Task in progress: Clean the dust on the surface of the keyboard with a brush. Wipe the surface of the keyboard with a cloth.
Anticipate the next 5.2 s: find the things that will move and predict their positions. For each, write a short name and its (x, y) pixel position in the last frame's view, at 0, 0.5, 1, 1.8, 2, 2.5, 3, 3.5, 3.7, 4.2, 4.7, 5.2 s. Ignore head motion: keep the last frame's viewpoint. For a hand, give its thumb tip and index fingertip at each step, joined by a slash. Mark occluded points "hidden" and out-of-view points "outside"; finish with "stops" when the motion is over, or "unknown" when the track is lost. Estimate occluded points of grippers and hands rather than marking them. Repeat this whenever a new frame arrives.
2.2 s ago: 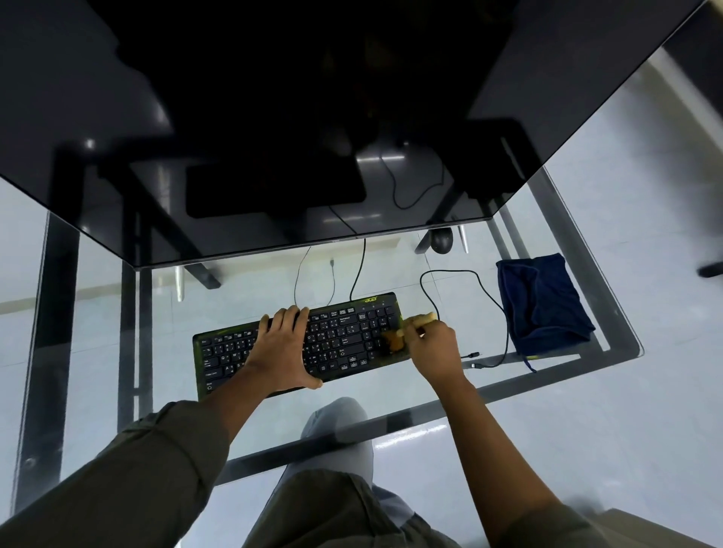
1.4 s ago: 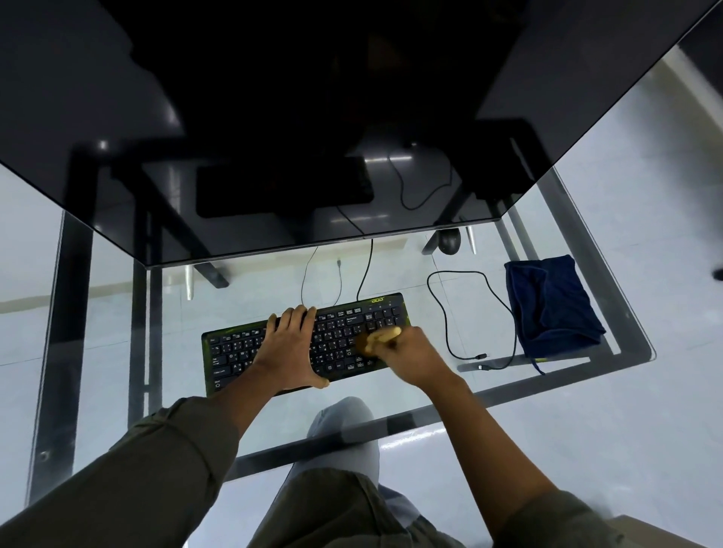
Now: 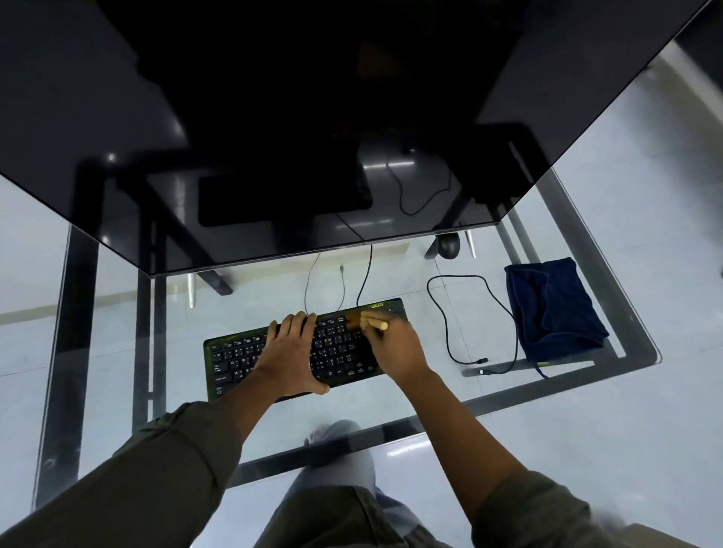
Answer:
black keyboard: (310, 350) (315, 348) (308, 346) (322, 345) (322, 345) (322, 345) (322, 345) (322, 345) (322, 345) (321, 348) (325, 350) (327, 348)
small yellow-handled brush: (368, 322) (357, 335) (366, 330) (507, 338) (503, 319) stops
dark blue cloth: (554, 310) (554, 310) (554, 310) (554, 310) (553, 303) (545, 307) (580, 284) (442, 294) (396, 269) (364, 293) (233, 321) (285, 304)
left hand: (329, 390)/(312, 314) (332, 386)/(315, 311) (343, 379)/(318, 309) (524, 288)/(514, 278) (544, 291)/(517, 282) (561, 305)/(528, 293) (566, 272)/(567, 273) (418, 265)/(424, 270) (363, 281)/(358, 285) (257, 372)/(215, 379) stops
right hand: (361, 325)/(356, 320) (354, 340)/(347, 340) (365, 332)/(364, 339) (510, 319)/(520, 329) (570, 296)/(569, 296) (584, 303)/(583, 307) (624, 283)/(614, 255) (468, 286)/(452, 280) (429, 275)/(414, 256) (379, 316)/(369, 304) (256, 339)/(241, 333) (289, 331)/(277, 322)

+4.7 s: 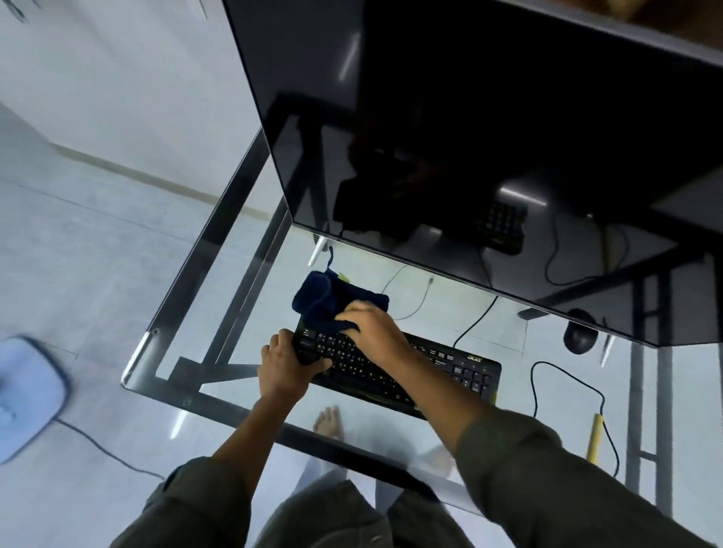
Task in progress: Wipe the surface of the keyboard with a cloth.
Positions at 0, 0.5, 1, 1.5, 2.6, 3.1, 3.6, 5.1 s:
black keyboard: (395, 371) (398, 370) (396, 368) (396, 367) (378, 361) (382, 362) (383, 363) (390, 353)
dark blue cloth: (333, 301) (383, 310) (368, 314) (319, 291) (485, 400) (489, 392) (463, 342) (508, 427)
left hand: (329, 360)/(297, 345) (331, 357)/(298, 341) (326, 356)/(294, 341) (326, 356)/(295, 341) (395, 371)/(399, 322) (401, 375)/(403, 326) (401, 372)/(406, 322) (406, 369)/(406, 328)
right hand: (346, 331)/(337, 317) (378, 340)/(371, 325) (383, 342)/(374, 328) (320, 318)/(315, 307) (475, 427)/(481, 416) (480, 424)/(485, 410) (448, 360)/(447, 357) (489, 429)/(499, 430)

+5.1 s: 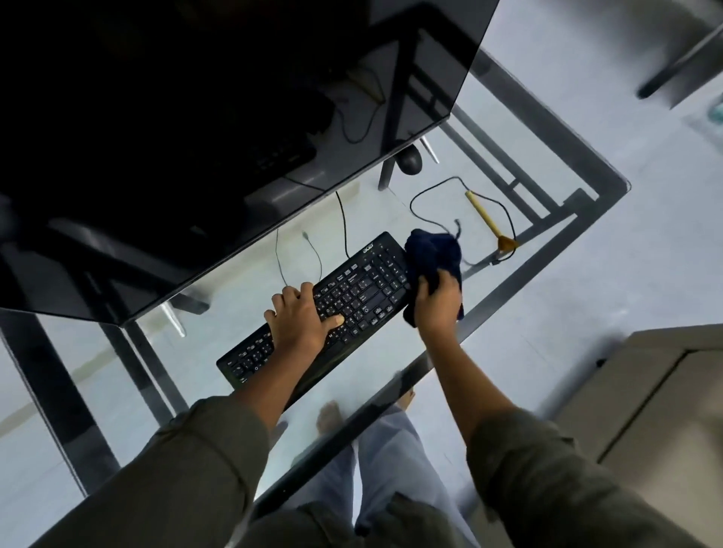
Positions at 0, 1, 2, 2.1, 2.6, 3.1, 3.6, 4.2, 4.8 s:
dark blue cloth: (433, 268) (323, 364) (410, 293) (374, 319) (320, 367) (413, 288) (299, 376) (295, 387) (240, 436)
left hand: (339, 315)/(307, 292) (270, 358)/(251, 338) (268, 359)/(249, 340) (271, 359)/(251, 340) (268, 360)/(250, 342) (267, 358)/(248, 341) (233, 391)/(225, 374) (336, 375)/(314, 383) (281, 412)/(280, 410)
right hand: (423, 284)/(429, 277) (318, 383)/(321, 368) (389, 317)/(399, 309) (359, 347)/(369, 335) (305, 396)/(311, 378) (405, 302)/(416, 293) (290, 418)/(295, 392) (359, 360)/(304, 303) (358, 361)/(306, 296)

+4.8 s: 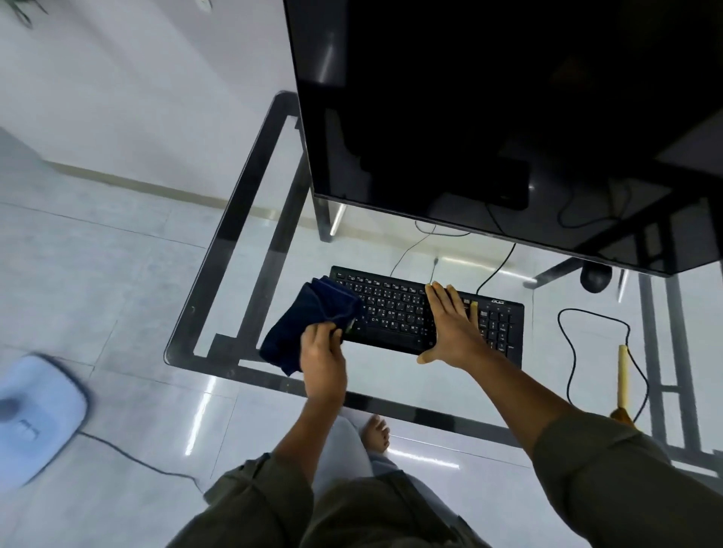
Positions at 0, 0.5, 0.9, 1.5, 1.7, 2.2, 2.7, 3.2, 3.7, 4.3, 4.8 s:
dark blue cloth: (310, 321) (329, 322) (343, 322) (317, 298) (323, 264) (314, 313) (331, 257) (312, 303) (322, 279) (324, 266) (343, 284)
left hand: (344, 336)/(343, 334) (341, 334)/(340, 332) (352, 339)/(352, 334) (329, 310)/(327, 305) (335, 266)/(334, 262) (323, 331)/(322, 327) (342, 253)/(342, 253) (324, 312)/(325, 312) (331, 293)/(330, 291) (339, 256)/(336, 255) (364, 285)/(365, 288)
right hand: (419, 363)/(431, 285) (418, 363)/(430, 284) (421, 364)/(432, 286) (417, 361)/(431, 284) (414, 357)/(430, 281) (417, 357)/(433, 281) (418, 356)/(434, 281) (417, 356)/(433, 281) (418, 356)/(434, 281) (415, 357)/(431, 281) (423, 336)/(442, 289)

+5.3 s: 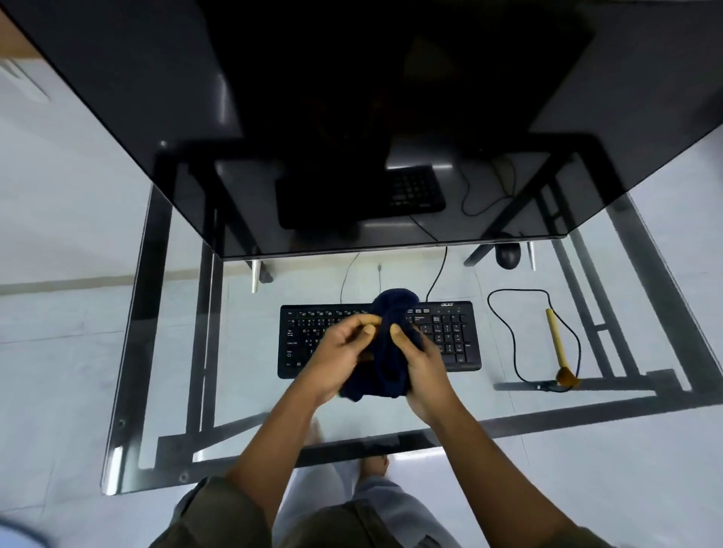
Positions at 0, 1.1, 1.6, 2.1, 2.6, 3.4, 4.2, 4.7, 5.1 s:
dark blue cloth: (383, 346) (440, 318) (352, 304) (373, 309) (491, 339) (458, 337) (463, 320) (380, 326) (338, 332)
left hand: (373, 329)/(386, 324) (280, 345)/(281, 345) (279, 345)/(280, 345) (281, 344)/(280, 344) (281, 345)/(282, 345) (281, 345)/(281, 347) (282, 346)/(282, 346) (280, 350)/(279, 350) (295, 304)/(298, 315)
right hand: (391, 330)/(383, 323) (414, 328)/(427, 304) (349, 328)/(339, 296) (342, 339)/(340, 308) (480, 365)/(484, 339) (448, 371)/(458, 341) (459, 316)/(462, 303) (341, 347)/(338, 327) (349, 306)/(342, 291)

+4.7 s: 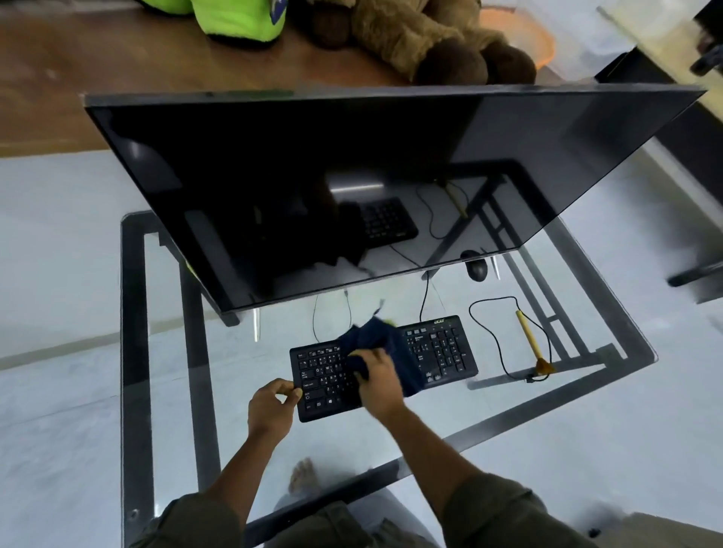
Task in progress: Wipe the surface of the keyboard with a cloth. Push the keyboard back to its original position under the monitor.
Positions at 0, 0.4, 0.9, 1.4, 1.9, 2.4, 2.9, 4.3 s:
black keyboard: (383, 367) (385, 368) (364, 359) (364, 359) (364, 359) (364, 359) (380, 368) (356, 304)
dark blue cloth: (381, 351) (355, 366) (447, 318) (541, 301) (555, 303) (562, 302) stops
left hand: (298, 394)/(298, 395) (317, 346)/(318, 356) (475, 307)/(466, 300) (560, 297)/(553, 288) (572, 293)/(556, 277) (463, 302)/(443, 293) (332, 382)/(295, 393) (315, 335)/(295, 335)
right hand: (358, 379)/(350, 361) (377, 340)/(366, 327) (491, 305)/(485, 286) (595, 293)/(589, 276) (597, 296)/(603, 285) (499, 309)/(497, 301) (457, 357)/(464, 358) (440, 314)/(438, 299)

